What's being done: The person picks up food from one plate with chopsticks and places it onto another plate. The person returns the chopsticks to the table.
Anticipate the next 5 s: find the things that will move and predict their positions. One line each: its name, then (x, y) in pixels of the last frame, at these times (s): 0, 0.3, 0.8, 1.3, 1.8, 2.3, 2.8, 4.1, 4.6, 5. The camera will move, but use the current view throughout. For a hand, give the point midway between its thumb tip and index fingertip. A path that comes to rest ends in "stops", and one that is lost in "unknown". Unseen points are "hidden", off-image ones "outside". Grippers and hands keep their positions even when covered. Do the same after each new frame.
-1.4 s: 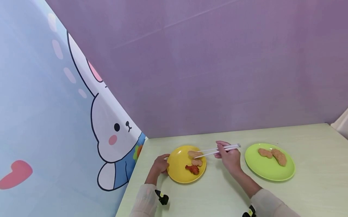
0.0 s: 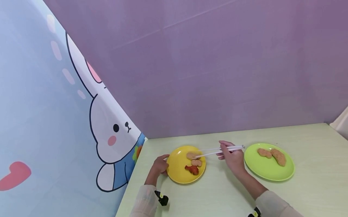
white chopsticks: (219, 151) (226, 150) (239, 150) (257, 148) (267, 148) (277, 148) (289, 148) (299, 151) stops
right hand: (220, 143) (226, 142) (236, 142) (253, 140) (264, 141) (274, 141) (286, 140) (300, 144) stops

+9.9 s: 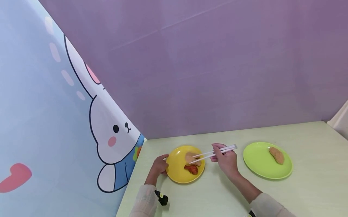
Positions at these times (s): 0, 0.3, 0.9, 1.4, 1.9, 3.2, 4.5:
white chopsticks: (214, 154) (209, 155) (205, 157) (206, 157) (208, 156) (234, 152) (266, 151)
right hand: (212, 146) (208, 148) (203, 150) (203, 150) (207, 149) (233, 144) (264, 144)

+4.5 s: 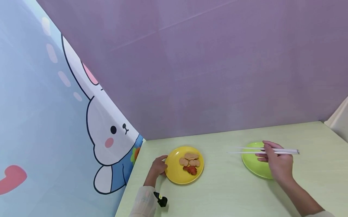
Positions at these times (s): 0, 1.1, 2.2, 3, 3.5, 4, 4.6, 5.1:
white chopsticks: (265, 151) (298, 155) (315, 161) (307, 162) (307, 161) (307, 159) (302, 157) (289, 155)
large fried chicken wing: (275, 155) (275, 155) (275, 155) (271, 157) (270, 156) (268, 153) (260, 150) (251, 150)
right hand: (263, 144) (298, 146) (318, 151) (311, 152) (309, 152) (310, 150) (302, 147) (290, 146)

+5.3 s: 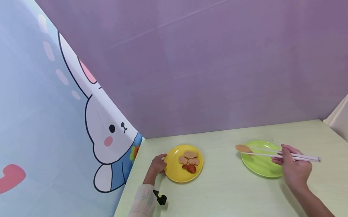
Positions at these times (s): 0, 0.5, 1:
white chopsticks: (281, 155) (268, 154) (259, 155)
large fried chicken wing: (244, 149) (234, 151) (227, 153)
right hand: (282, 145) (268, 146) (259, 147)

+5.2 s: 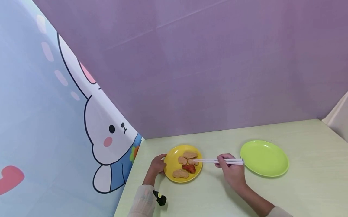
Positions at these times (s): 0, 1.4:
white chopsticks: (218, 161) (231, 180)
right hand: (217, 158) (228, 182)

